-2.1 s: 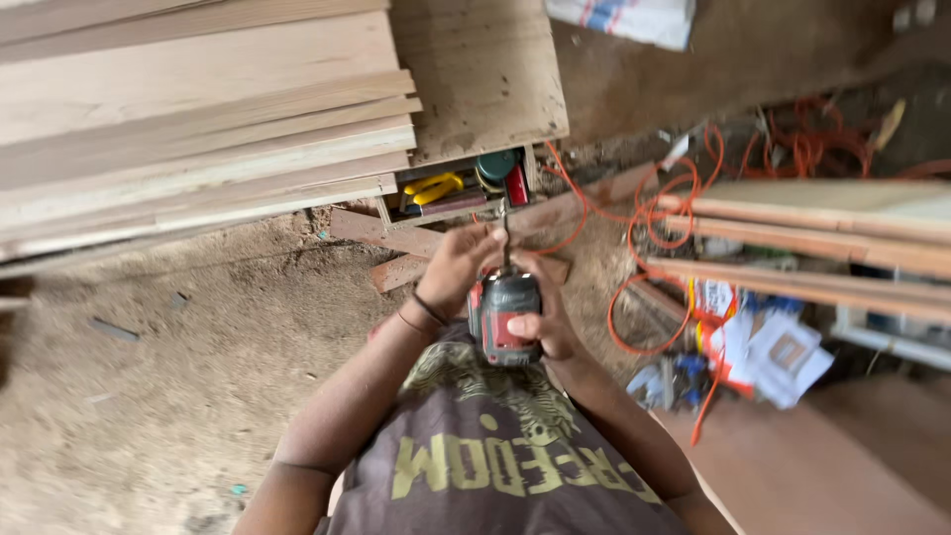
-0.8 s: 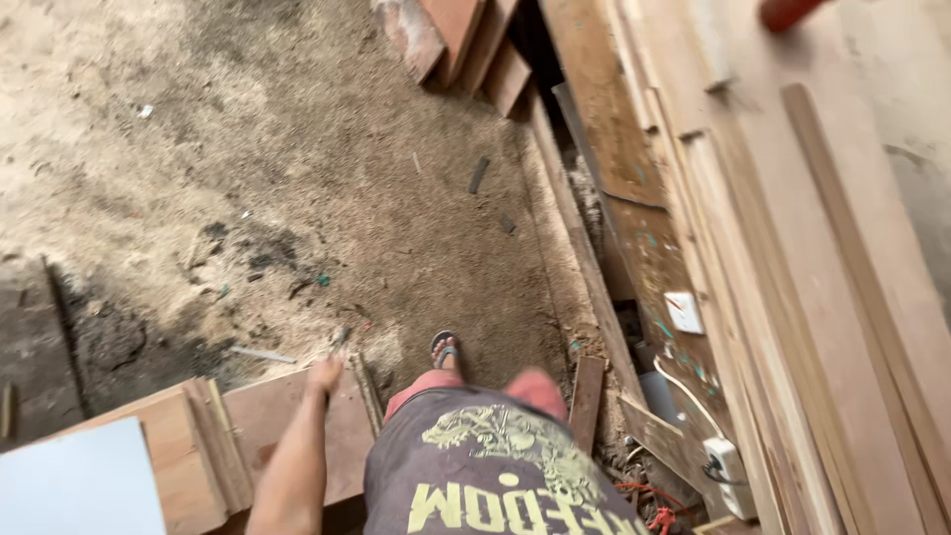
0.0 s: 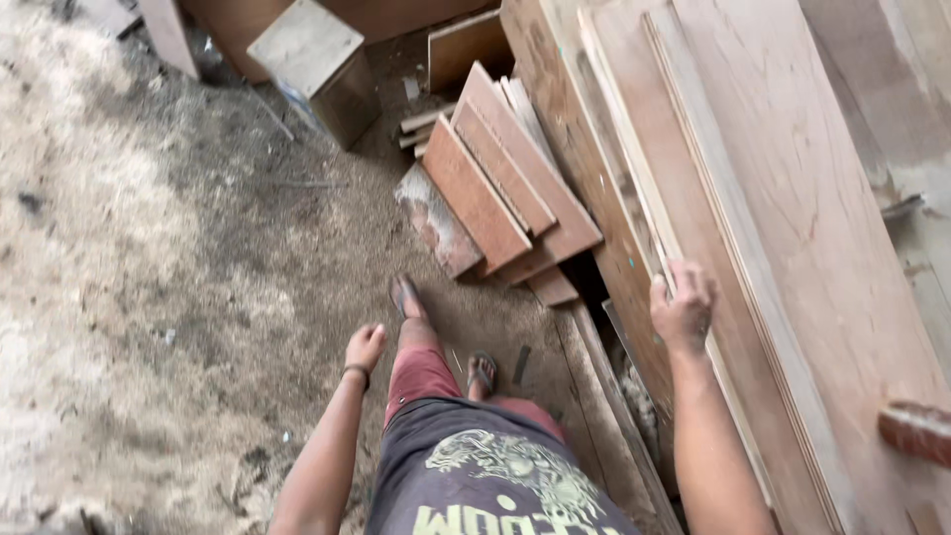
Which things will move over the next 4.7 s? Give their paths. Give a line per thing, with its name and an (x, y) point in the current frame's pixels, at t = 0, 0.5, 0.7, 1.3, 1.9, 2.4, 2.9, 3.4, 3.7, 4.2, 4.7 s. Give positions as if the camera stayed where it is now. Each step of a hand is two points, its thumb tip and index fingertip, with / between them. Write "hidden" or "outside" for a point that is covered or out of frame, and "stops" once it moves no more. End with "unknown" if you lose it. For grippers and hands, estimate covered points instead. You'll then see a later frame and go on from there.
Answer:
blue-grey glue-stained scraper plate: hidden outside outside (505, 77) (492, 457) outside outside outside outside outside outside
left hand: (387, 317)/(385, 321) outside outside (507, 18)/(500, 41) (535, 391)/(520, 400) outside outside outside outside outside outside
right hand: (656, 282)/(670, 258) (619, 205)/(685, 186) (606, 195)/(682, 186) (530, 71)/(575, 67) (515, 505)/(531, 503) outside outside outside outside outside outside

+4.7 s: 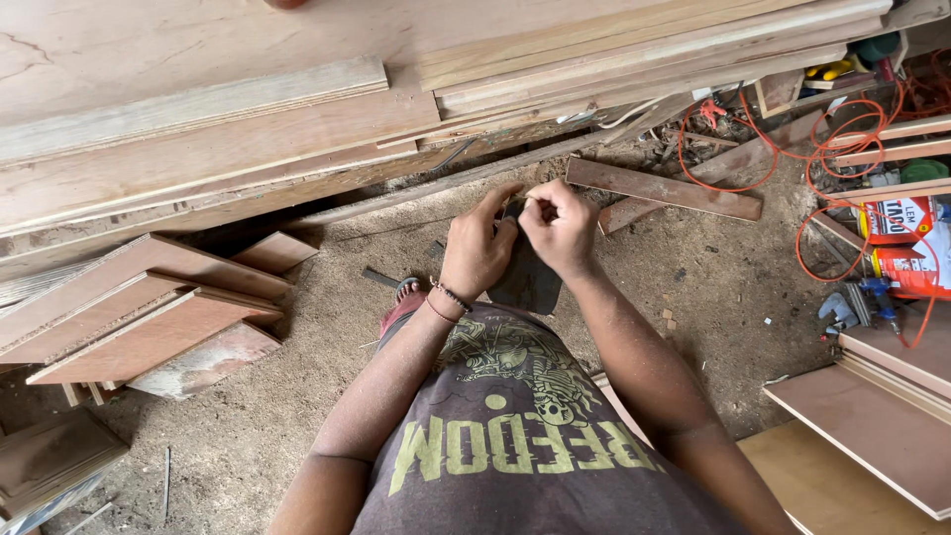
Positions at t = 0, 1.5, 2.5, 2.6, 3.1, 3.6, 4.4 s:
blue-grey glue-stained scraper plate: (526, 272) (523, 285) (483, 291) (481, 293) (469, 292) stops
left hand: (510, 224)/(520, 182) (507, 205)/(506, 202) (455, 240)/(460, 235) (451, 237)/(463, 231) (429, 258)/(434, 249) (425, 255)/(422, 253) (427, 262)/(431, 254)
right hand: (534, 197)/(530, 202) (535, 203)/(531, 206) (464, 253)/(463, 234) (457, 256)/(455, 242) (444, 250)/(441, 246) (442, 261)/(440, 249) (440, 260)/(440, 255)

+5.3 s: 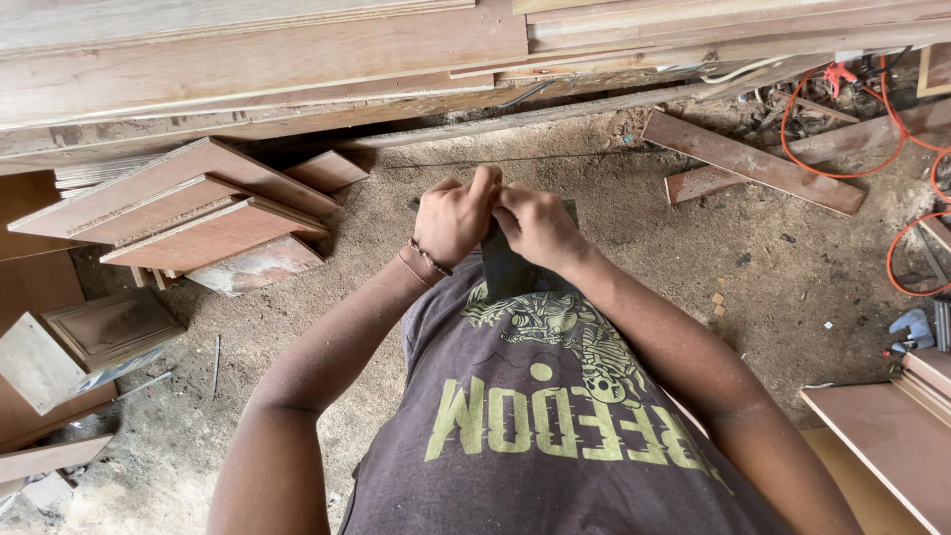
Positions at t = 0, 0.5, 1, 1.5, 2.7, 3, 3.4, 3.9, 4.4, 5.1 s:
left hand: (491, 189)/(492, 182) (484, 216)/(479, 209) (483, 207)/(481, 205) (485, 204)/(486, 191) (494, 209)/(489, 202) (488, 210)/(484, 211) (492, 205)/(487, 202) (494, 211)/(487, 207) (493, 204)/(489, 197) (494, 204)/(493, 195)
right hand: (496, 210)/(497, 213) (493, 200)/(495, 199) (500, 208)/(493, 194) (494, 205)/(493, 200) (502, 204)/(500, 202) (501, 198)/(504, 199) (493, 209)/(494, 203) (503, 198)/(503, 195) (493, 210)/(493, 202) (515, 177)/(518, 181)

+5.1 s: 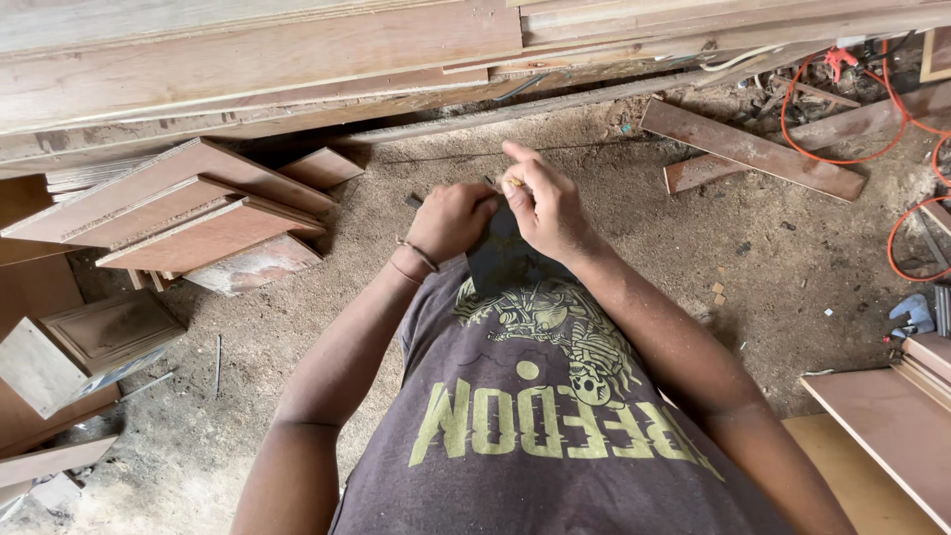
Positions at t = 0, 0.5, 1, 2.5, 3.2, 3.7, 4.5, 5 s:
blue-grey glue-stained scraper plate: (510, 254) (528, 198) (560, 225) hidden hidden hidden (426, 371) (519, 279)
left hand: (492, 203)/(490, 193) (474, 177)/(474, 197) (504, 245)/(510, 240) unknown
right hand: (511, 177)/(515, 180) (549, 149)/(561, 156) (567, 161)/(579, 156) unknown

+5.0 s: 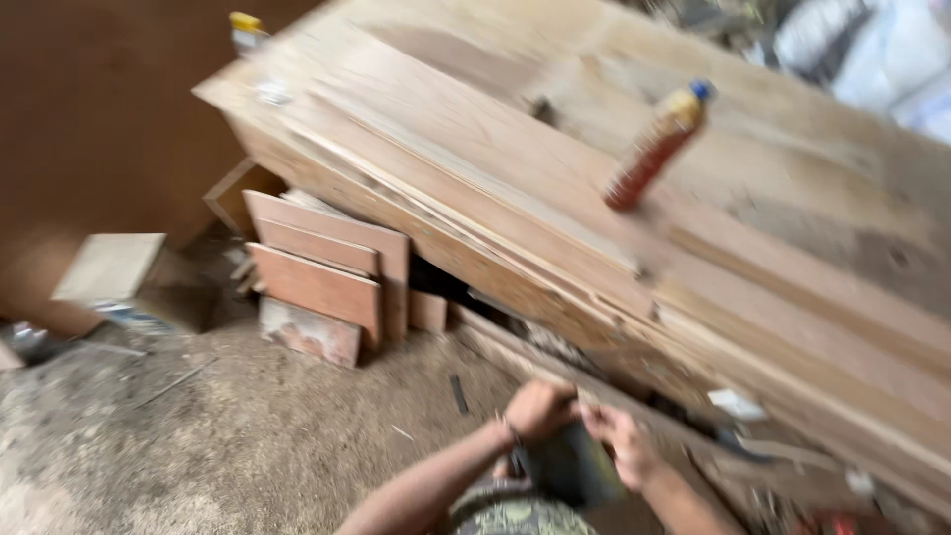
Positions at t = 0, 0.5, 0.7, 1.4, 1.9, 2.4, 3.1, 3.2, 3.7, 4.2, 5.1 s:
blue-grey glue-stained scraper plate: (572, 461) (656, 404) (662, 385) (639, 304) (643, 297) (633, 294) (625, 291) (627, 291) (622, 295) (617, 303) (612, 318)
left hand: (587, 408)/(567, 407) (690, 358)/(667, 352) (704, 338)/(681, 336) (679, 257)/(661, 258) (658, 264)/(647, 263) (641, 258)/(639, 255) (621, 246)/(622, 251) (621, 247)/(622, 253) (617, 244)/(621, 253) (615, 252)/(617, 260) (626, 275)/(623, 278)
right hand: (586, 417)/(572, 409) (687, 374)/(682, 379) (703, 359)/(692, 365) (678, 294)/(675, 298) (656, 287)/(664, 287) (650, 281)/(654, 281) (648, 275)/(647, 280) (651, 267)/(649, 285) (640, 273)/(643, 288) (650, 281)/(643, 299) (643, 305)/(645, 302)

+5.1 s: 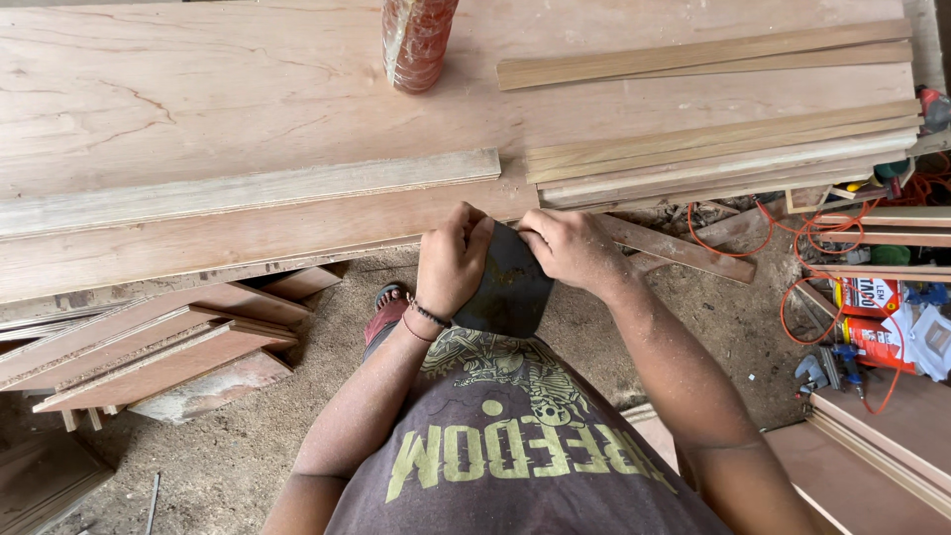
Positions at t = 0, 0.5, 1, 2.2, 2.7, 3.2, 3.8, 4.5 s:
blue-grey glue-stained scraper plate: (504, 282) (500, 311) (501, 318) (493, 321) (489, 327) stops
left hand: (488, 220)/(486, 221) (461, 252)/(495, 239) (509, 256)/(505, 255) (496, 263)/(488, 263) (492, 263)/(481, 261) (484, 270)/(484, 269) (481, 278)/(478, 257) (481, 270)/(477, 268)
right hand: (524, 236)/(525, 233) (518, 248)/(517, 246) (524, 238)/(519, 242) (505, 260)/(505, 258) (496, 267)/(494, 264) (494, 261)/(496, 259) (482, 268)/(488, 269) (477, 280)/(483, 260)

